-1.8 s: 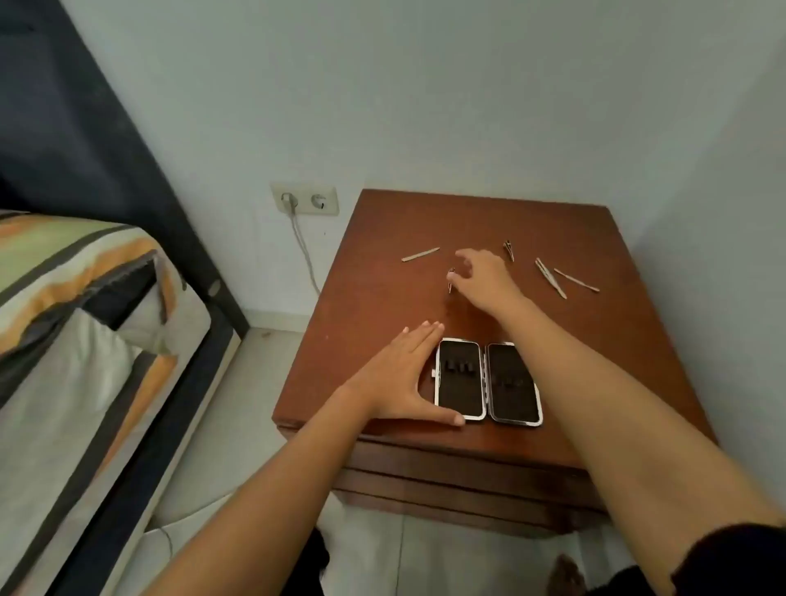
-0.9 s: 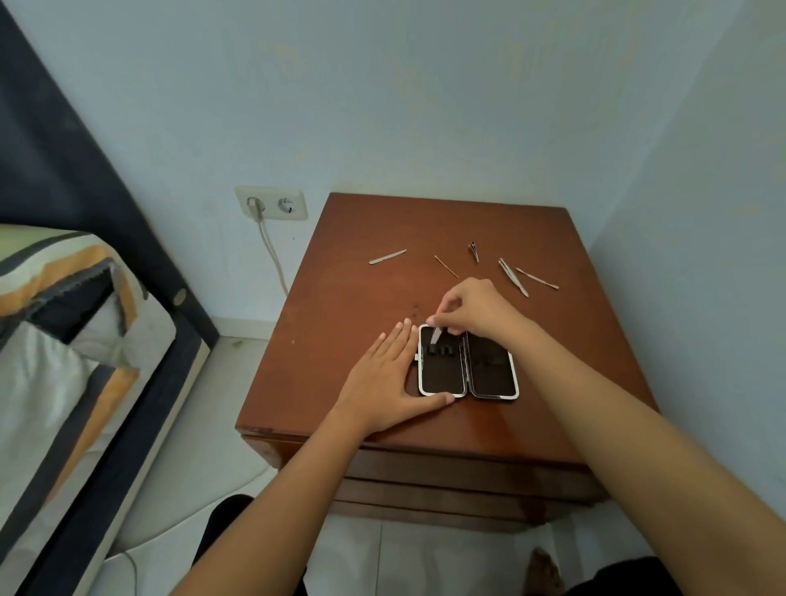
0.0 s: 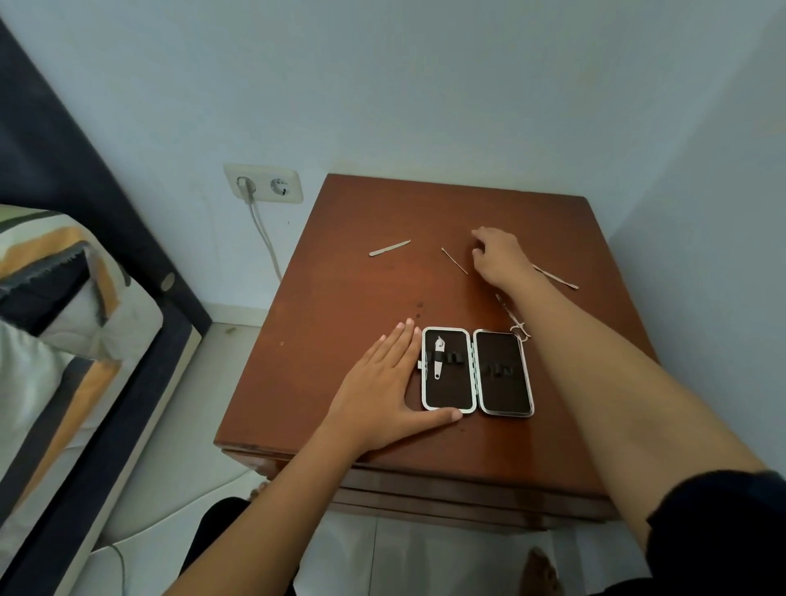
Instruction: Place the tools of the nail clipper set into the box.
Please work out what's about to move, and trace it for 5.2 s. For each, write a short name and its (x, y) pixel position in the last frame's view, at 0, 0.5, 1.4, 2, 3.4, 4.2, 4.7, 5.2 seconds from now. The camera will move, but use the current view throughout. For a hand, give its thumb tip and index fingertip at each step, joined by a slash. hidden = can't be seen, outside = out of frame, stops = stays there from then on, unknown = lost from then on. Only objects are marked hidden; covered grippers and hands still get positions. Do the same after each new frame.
straight silver nail clipper: (483, 250) (481, 262) (459, 361) stops
small silver scissors: (513, 322) (513, 322) (515, 322) (517, 321) (471, 396) (454, 379) stops
right hand: (480, 250)/(476, 233) (483, 264)/(474, 254) (454, 342)/(453, 339) (525, 326)/(530, 334) (482, 408)/(495, 420) (466, 383)/(461, 381) (456, 370)/(461, 396) (460, 369)/(466, 393)

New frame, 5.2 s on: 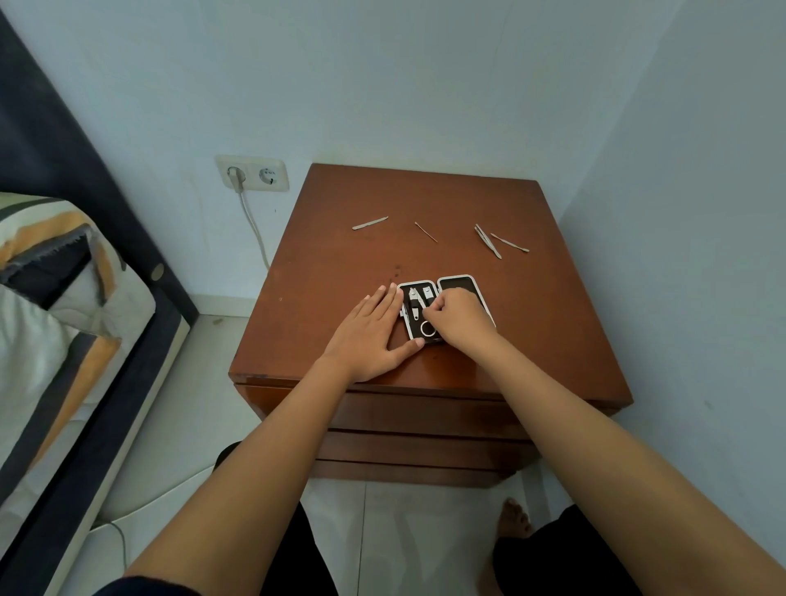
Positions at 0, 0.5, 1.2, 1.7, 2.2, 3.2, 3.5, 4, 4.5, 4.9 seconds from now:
small silver scissors: (426, 315) (436, 330) (430, 321) stops
silver tweezers: (488, 241) (488, 241) (488, 241) (488, 241) (488, 241) (470, 257) (458, 274) (461, 292) (463, 301) (464, 308)
left hand: (422, 339)/(401, 285) (421, 337)/(400, 284) (422, 339)/(400, 286) (422, 341)/(401, 287) (425, 340)/(402, 284) (427, 339)/(402, 285) (426, 340)/(401, 285) (427, 340)/(402, 285) (429, 342)/(401, 284) (440, 347)/(400, 284)
right hand: (432, 313)/(437, 329) (435, 329)/(455, 329) (435, 314)/(432, 319) (438, 329)/(429, 322) (496, 258)/(493, 246) (467, 276)/(471, 267) (456, 287)/(458, 258) (457, 297)/(452, 266) (463, 310)/(456, 277) (466, 320)/(458, 289)

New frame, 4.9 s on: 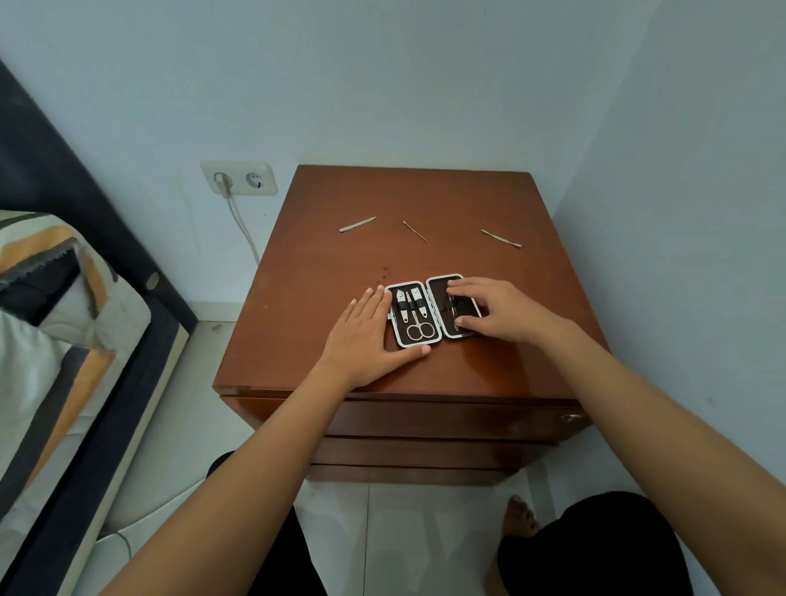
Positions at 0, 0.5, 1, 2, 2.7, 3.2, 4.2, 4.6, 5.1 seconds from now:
checkered manicure case: (436, 310) (433, 312) (407, 314) stops
silver tweezers: (453, 308) (452, 310) (424, 309) stops
flat silver nail file: (357, 224) (357, 224) (357, 224) (359, 225) (447, 264) (465, 276) (451, 300) (429, 327) (420, 321)
left hand: (428, 350)/(387, 286) (420, 348)/(387, 285) (396, 349)/(359, 289) stops
right hand: (455, 320)/(447, 289) (454, 326)/(446, 295) (427, 323)/(421, 300) (355, 247)/(347, 231) (456, 276)/(449, 274) (476, 284)/(482, 285) (470, 308)/(459, 312) (444, 335)/(436, 340) (419, 337)/(421, 324)

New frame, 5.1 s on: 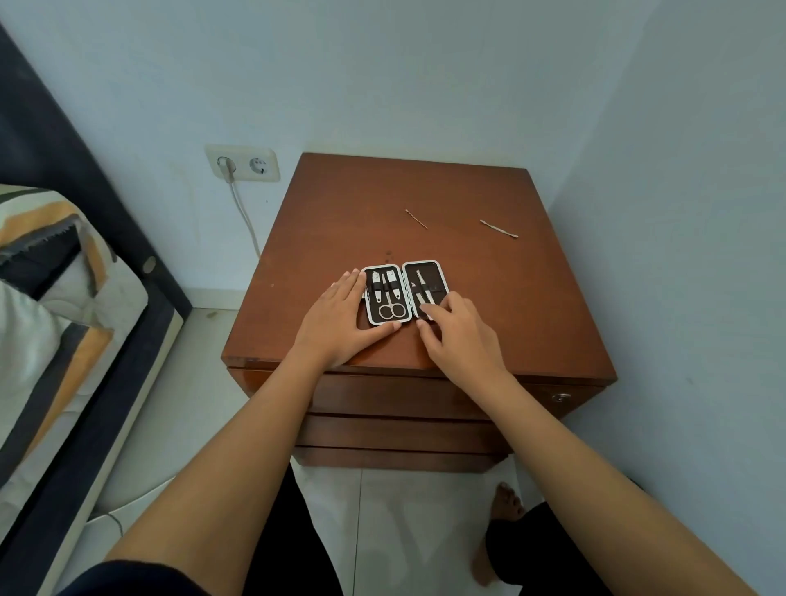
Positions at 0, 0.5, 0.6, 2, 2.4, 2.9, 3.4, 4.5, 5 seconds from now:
silver cuticle pusher: (499, 229) (499, 229) (499, 229) (492, 294) (487, 295) (452, 299) (448, 301) (439, 283) (439, 283)
thin metal ear pick: (416, 219) (416, 219) (416, 219) (416, 219) (416, 219) (416, 219) (416, 219) (417, 218) (426, 238)
right hand: (422, 315)/(424, 304) (423, 315)/(422, 293) (420, 313)/(418, 293) (503, 307)/(505, 302) (500, 301)/(501, 309) (466, 309)/(461, 313) (460, 315)/(455, 317) (419, 224)/(427, 224) (439, 244)/(438, 250)

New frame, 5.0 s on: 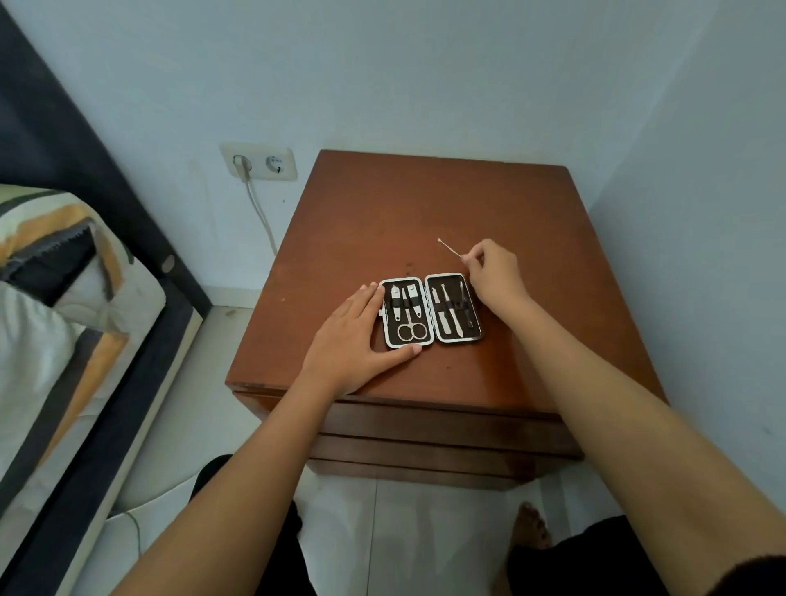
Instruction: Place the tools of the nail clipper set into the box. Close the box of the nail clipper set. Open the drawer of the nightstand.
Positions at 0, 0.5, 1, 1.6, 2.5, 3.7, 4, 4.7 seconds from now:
checkered manicure case: (430, 310) (430, 310) (430, 310) (428, 309) (428, 309) (455, 309) stops
thin metal ear pick: (452, 249) (475, 330) (473, 330) (467, 325) (460, 317) hidden hidden hidden
left hand: (419, 345)/(383, 275) (419, 347)/(381, 281) (418, 345)/(382, 281) (418, 345)/(381, 280) (416, 343)/(382, 280) (433, 315)/(411, 288) (414, 323)/(398, 295) (231, 391)/(239, 380)
right hand: (466, 256)/(465, 263) (480, 337)/(472, 338) (482, 331)/(475, 338) (472, 328)/(467, 334) (466, 326)/(465, 311) (474, 322)/(476, 308) (498, 330)/(498, 313) (650, 436)/(652, 420)

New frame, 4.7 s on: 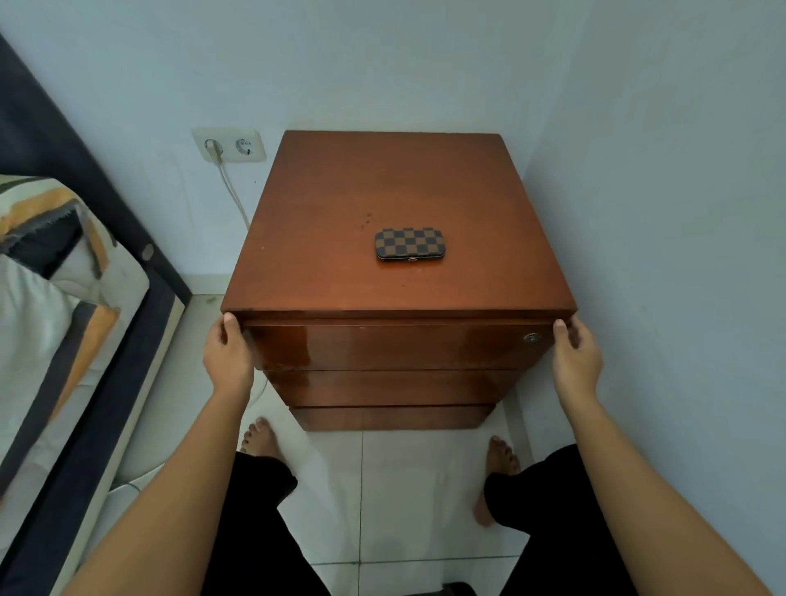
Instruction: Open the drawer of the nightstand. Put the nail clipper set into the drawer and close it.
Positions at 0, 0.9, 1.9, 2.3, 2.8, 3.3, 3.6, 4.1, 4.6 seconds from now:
checkered manicure case: (410, 243) (410, 243) (405, 258) (400, 374) (402, 393) (398, 417) (398, 417) hidden hidden
wooden drawer with lock: (399, 344) (402, 455) (410, 447) (410, 447) (410, 447) (407, 450) (405, 424) (401, 354) (400, 340)
left hand: (226, 315)/(231, 314) (199, 440)/(177, 422) (361, 280)/(338, 247) (360, 280)/(337, 249) (353, 307)/(339, 279) (375, 460)/(371, 430) (360, 423)/(367, 405) (364, 340)/(356, 300) (361, 330)/(355, 298)
right hand: (559, 322)/(564, 314) (606, 430)/(609, 412) (389, 273)/(389, 234) (380, 399)/(377, 347) (393, 398)/(392, 363) (416, 456)/(407, 433) (419, 422)/(409, 404) (418, 343)/(420, 304) (421, 329)/(420, 306)

